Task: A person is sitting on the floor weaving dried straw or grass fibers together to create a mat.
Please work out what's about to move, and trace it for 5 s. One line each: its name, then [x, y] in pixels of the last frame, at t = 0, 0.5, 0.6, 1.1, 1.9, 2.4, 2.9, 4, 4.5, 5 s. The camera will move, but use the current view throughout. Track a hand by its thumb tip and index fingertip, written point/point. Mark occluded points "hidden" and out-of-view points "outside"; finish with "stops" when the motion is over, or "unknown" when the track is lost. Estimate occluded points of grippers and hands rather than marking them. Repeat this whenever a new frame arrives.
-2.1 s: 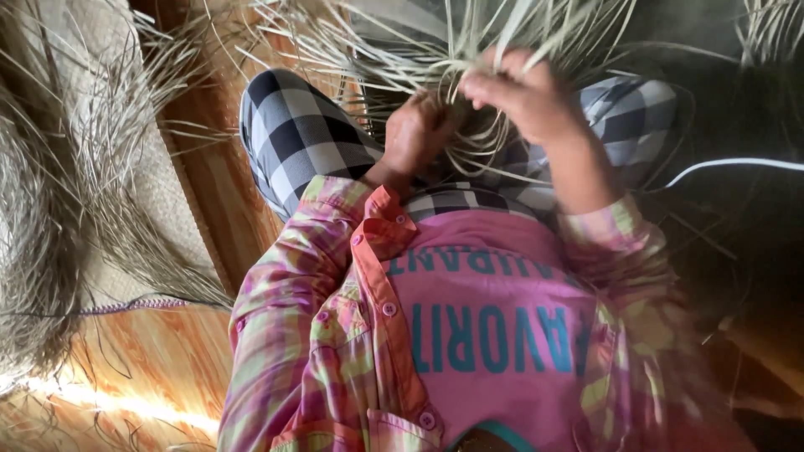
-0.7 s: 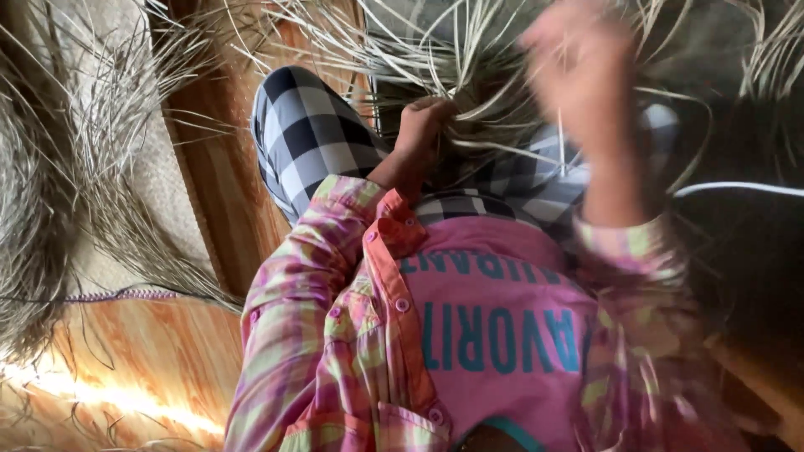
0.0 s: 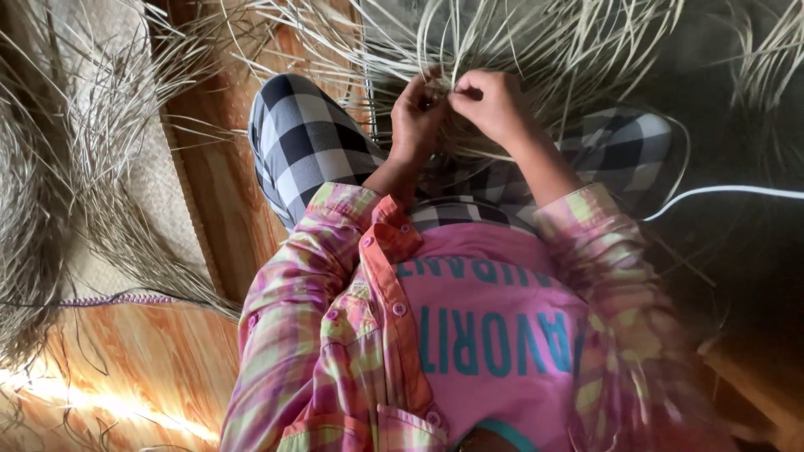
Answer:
left hand: [448, 104]/[439, 68] [436, 99]/[418, 67] [419, 97]/[398, 75] [447, 106]/[438, 86] [397, 98]/[401, 96] [425, 124]/[433, 116] [431, 130]/[438, 115] [446, 121]/[445, 113] [442, 113]/[435, 111] [450, 126]/[456, 110]
right hand: [454, 98]/[456, 94] [358, 250]/[335, 254] [362, 223]/[338, 214] [461, 131]/[467, 133] [440, 131]/[451, 110] [450, 105]/[443, 54] [458, 109]/[437, 76] [460, 110]/[447, 76] [471, 101]/[450, 68] [463, 114]/[454, 105]

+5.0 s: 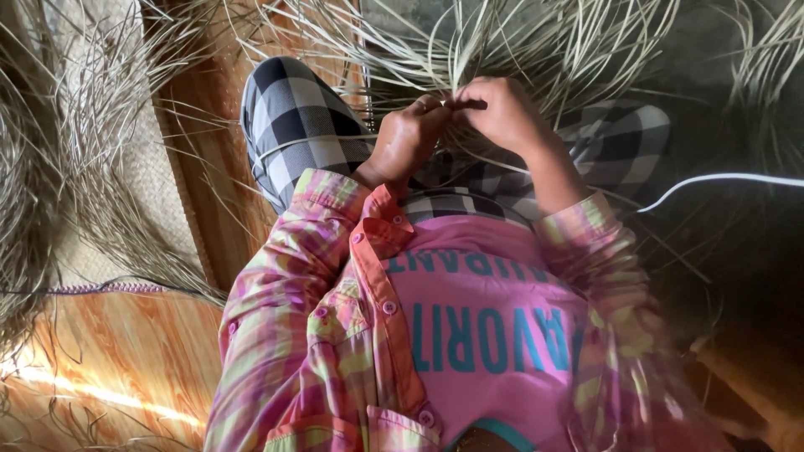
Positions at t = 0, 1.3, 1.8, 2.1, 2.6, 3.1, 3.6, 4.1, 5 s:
left hand: [448, 123]/[454, 106] [450, 126]/[449, 119] [449, 133]/[446, 121] [451, 131]/[450, 118] [444, 130]/[451, 116] [442, 118]/[445, 103] [452, 122]/[450, 112] [456, 126]/[462, 109] [450, 122]/[455, 106]
right hand: [461, 110]/[452, 101] [457, 141]/[464, 144] [458, 143]/[459, 141] [455, 119]/[451, 113] [452, 107]/[457, 106] [467, 108]/[469, 110] [460, 107]/[463, 111] [463, 107]/[468, 108] [472, 104]/[480, 123]

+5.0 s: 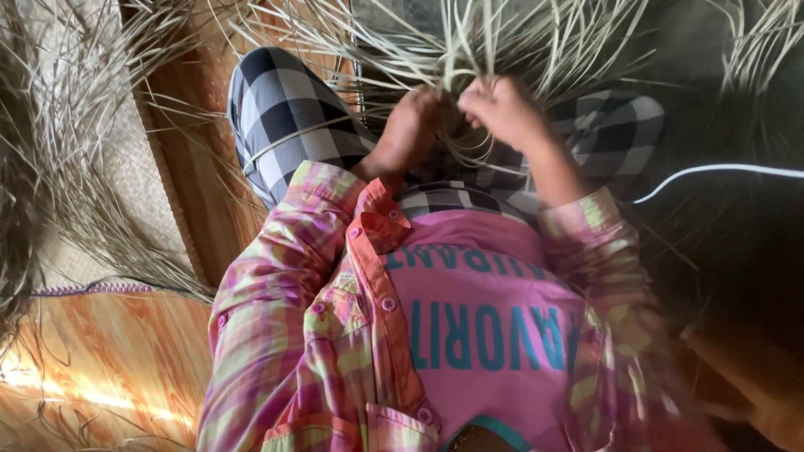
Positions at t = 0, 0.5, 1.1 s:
right hand: [465, 99]/[473, 118] [456, 89]/[460, 88] [462, 141]/[481, 136]

